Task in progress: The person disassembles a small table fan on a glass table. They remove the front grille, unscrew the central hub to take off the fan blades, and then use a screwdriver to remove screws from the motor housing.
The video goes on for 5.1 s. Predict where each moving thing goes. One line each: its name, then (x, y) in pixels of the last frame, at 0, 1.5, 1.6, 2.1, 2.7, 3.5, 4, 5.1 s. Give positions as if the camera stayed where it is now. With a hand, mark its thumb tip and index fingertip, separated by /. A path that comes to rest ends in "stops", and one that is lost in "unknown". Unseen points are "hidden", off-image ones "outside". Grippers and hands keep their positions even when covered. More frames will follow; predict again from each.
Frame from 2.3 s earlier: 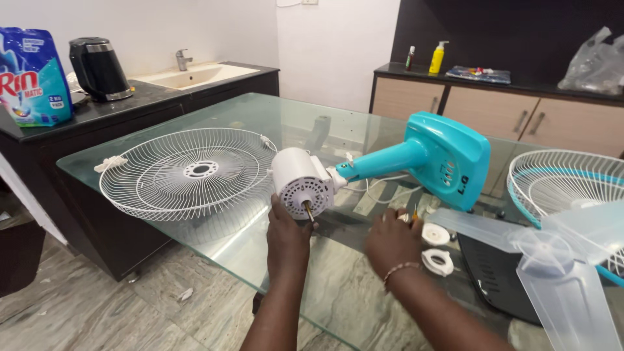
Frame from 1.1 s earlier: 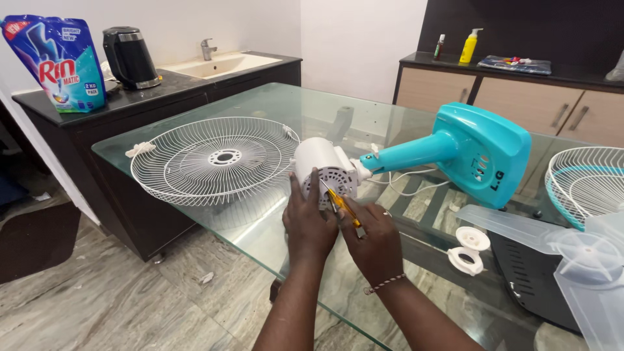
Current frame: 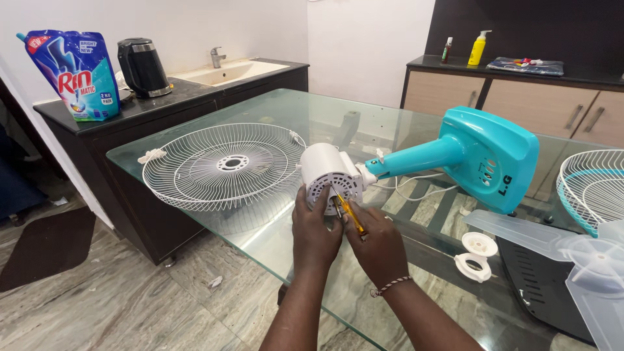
right hand: (346, 220)/(350, 202) (360, 225)/(353, 194) (357, 224)/(352, 195) (346, 224)/(340, 202) (345, 218)/(344, 196) (345, 218)/(343, 197) (345, 219)/(344, 196) (346, 210)/(347, 199)

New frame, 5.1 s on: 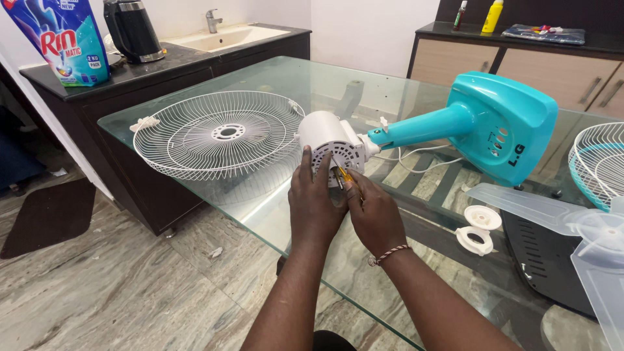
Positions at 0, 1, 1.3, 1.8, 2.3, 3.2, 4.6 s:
left hand: (350, 190)/(327, 154) (345, 196)/(325, 155) (346, 190)/(325, 153) (343, 184)/(326, 154) (340, 184)/(326, 155) (339, 185)/(328, 154) (333, 159)/(337, 151)
right hand: (349, 183)/(350, 172) (356, 176)/(351, 170) (353, 171)/(343, 182) (346, 184)/(342, 165) (344, 175)/(346, 165) (347, 185)/(350, 168) (351, 180)/(358, 174)

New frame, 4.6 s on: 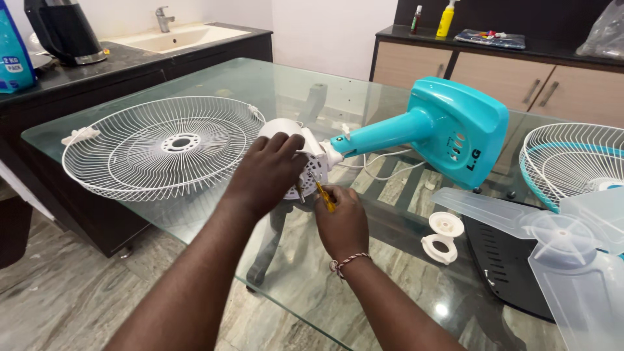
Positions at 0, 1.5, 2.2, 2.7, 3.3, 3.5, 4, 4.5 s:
left hand: (296, 176)/(300, 167) (312, 158)/(318, 137) (294, 164)/(313, 149) stops

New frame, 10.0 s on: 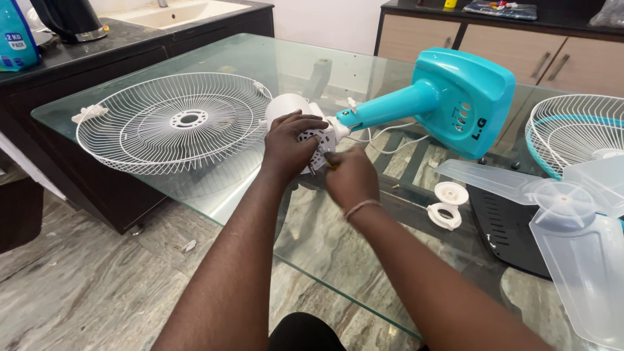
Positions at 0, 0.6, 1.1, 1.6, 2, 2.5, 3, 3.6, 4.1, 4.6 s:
yellow-handled screwdriver: (331, 164) (332, 186) (337, 185) (327, 186) (327, 167) (327, 167) (329, 168) (332, 167) (335, 167) (332, 173)
right hand: (329, 165)/(324, 160) (323, 165)/(316, 161) (323, 165)/(314, 163) (316, 175)/(310, 175) (321, 169)/(316, 163) (327, 168)/(328, 171) (327, 172)/(326, 161) (334, 165)/(325, 171) (331, 173)/(332, 159) (329, 181)/(320, 170)

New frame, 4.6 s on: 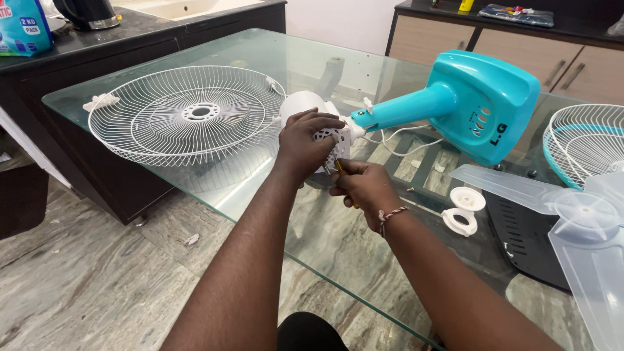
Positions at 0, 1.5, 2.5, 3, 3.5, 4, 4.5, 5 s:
yellow-handled screwdriver: (342, 173) (342, 180) (385, 150) (351, 163) (361, 151) (359, 151) (354, 163) (355, 166)
left hand: (331, 140)/(340, 125) (329, 140)/(337, 125) (332, 140)/(339, 126) (336, 137)/(339, 126) (335, 121)/(336, 121) (337, 126)/(336, 122) (329, 152)/(299, 112) (343, 179)/(300, 113)
right hand: (339, 180)/(330, 170) (337, 170)/(332, 165) (354, 167)/(339, 158) (335, 162)/(340, 166) (334, 147)/(336, 157) (333, 141)/(334, 156) (349, 164)/(341, 169) (354, 173)/(354, 157)

